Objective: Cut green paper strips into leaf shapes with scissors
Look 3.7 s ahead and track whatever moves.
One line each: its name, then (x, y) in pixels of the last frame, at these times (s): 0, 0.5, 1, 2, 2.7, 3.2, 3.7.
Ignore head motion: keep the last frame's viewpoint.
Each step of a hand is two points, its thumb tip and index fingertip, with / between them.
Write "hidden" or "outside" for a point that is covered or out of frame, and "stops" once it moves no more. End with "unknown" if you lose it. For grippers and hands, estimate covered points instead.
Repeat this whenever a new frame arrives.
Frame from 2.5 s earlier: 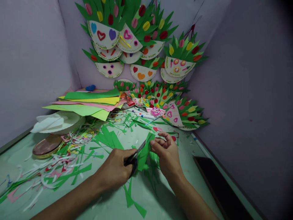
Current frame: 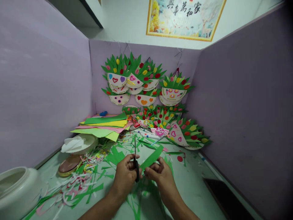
black-handled scissors: (137, 166) (144, 175) stops
green paper leaf strip: (152, 158) (166, 149) (163, 151) (163, 152) (160, 153) stops
right hand: (144, 168)/(150, 160) (160, 155)/(166, 152) (155, 158)/(162, 155) (156, 159)/(162, 155) (156, 157)/(164, 152) (156, 158)/(163, 154) (158, 156)/(165, 152)

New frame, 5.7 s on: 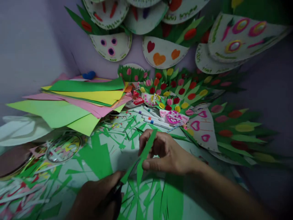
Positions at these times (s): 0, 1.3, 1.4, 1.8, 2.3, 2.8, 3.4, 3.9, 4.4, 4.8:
black-handled scissors: (119, 188) (118, 184) (116, 184) (110, 186) (110, 194) (118, 217) outside outside outside outside
green paper leaf strip: (146, 154) (128, 163) (127, 163) (126, 165) (124, 189) outside hidden hidden hidden hidden
left hand: (119, 189)/(124, 183) (112, 194)/(122, 172) (112, 193)/(122, 175) (111, 191)/(123, 173) (109, 206)/(121, 204) outside outside outside outside outside
right hand: (141, 172)/(143, 151) (126, 177)/(139, 157) (130, 171)/(140, 153) (134, 160)/(144, 140) (137, 175)/(149, 150) (150, 202)/(165, 173) outside/(173, 203) outside/(175, 201) outside/(175, 200) outside/(175, 199)

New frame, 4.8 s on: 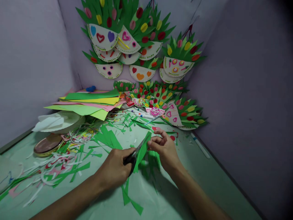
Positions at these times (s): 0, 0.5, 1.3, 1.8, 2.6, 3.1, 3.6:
black-handled scissors: (134, 156) (134, 156) (133, 156) (133, 156) (135, 158) (135, 156) (118, 138)
green paper leaf strip: (142, 150) (142, 153) (141, 153) (141, 154) (142, 155) (146, 155) (148, 158)
left hand: (132, 164)/(141, 163) (132, 165)/(140, 164) (134, 164)/(140, 166) (133, 166)/(140, 167) (138, 168)/(140, 169) (138, 165)/(139, 158) (122, 145)/(122, 133)
right hand: (148, 142)/(155, 133) (146, 143)/(154, 134) (147, 142)/(155, 135) (148, 143)/(156, 135) (147, 144)/(154, 135) (149, 144)/(155, 134) (144, 136)/(146, 131)

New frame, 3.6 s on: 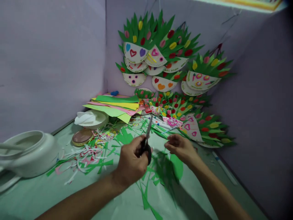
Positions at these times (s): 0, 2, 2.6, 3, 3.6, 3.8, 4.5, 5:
black-handled scissors: (146, 142) (153, 154) (154, 159) stops
left hand: (150, 149)/(149, 138) (158, 163)/(156, 157) (154, 166)/(157, 161) (153, 166)/(158, 161) (155, 166)/(158, 167) (154, 166)/(157, 168) (154, 167)/(158, 171) (155, 167)/(159, 170)
right hand: (166, 144)/(167, 140) (173, 146)/(177, 143) (171, 147)/(176, 143) (172, 147)/(176, 143) (172, 147)/(177, 143) (172, 146)/(177, 143) stops

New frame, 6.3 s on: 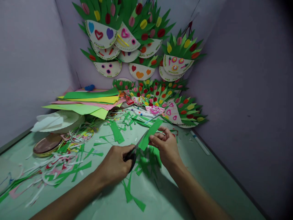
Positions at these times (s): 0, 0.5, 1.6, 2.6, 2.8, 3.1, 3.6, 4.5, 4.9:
green paper strip: (151, 134) (149, 136) (148, 139) (146, 141) (145, 142) (146, 145) (144, 146) (144, 150) (143, 149)

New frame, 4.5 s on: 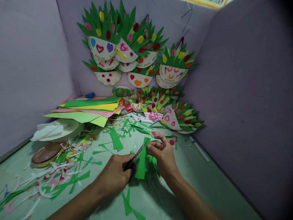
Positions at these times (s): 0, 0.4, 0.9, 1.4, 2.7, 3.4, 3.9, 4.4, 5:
black-handled scissors: (132, 162) (134, 161) (127, 154) hidden (134, 161) (134, 160) (133, 161) stops
green paper strip: (142, 158) (142, 157) (143, 163) (134, 162) (156, 137) stops
left hand: (134, 170)/(139, 172) (138, 171)/(141, 172) (135, 160)/(134, 151) unknown
right hand: (147, 144)/(155, 138) (145, 145)/(153, 138) (145, 151)/(150, 142) (139, 169)/(137, 152) (148, 143)/(155, 138) (147, 144)/(154, 139) (147, 144)/(154, 139) (148, 143)/(155, 138) (150, 143)/(158, 137)

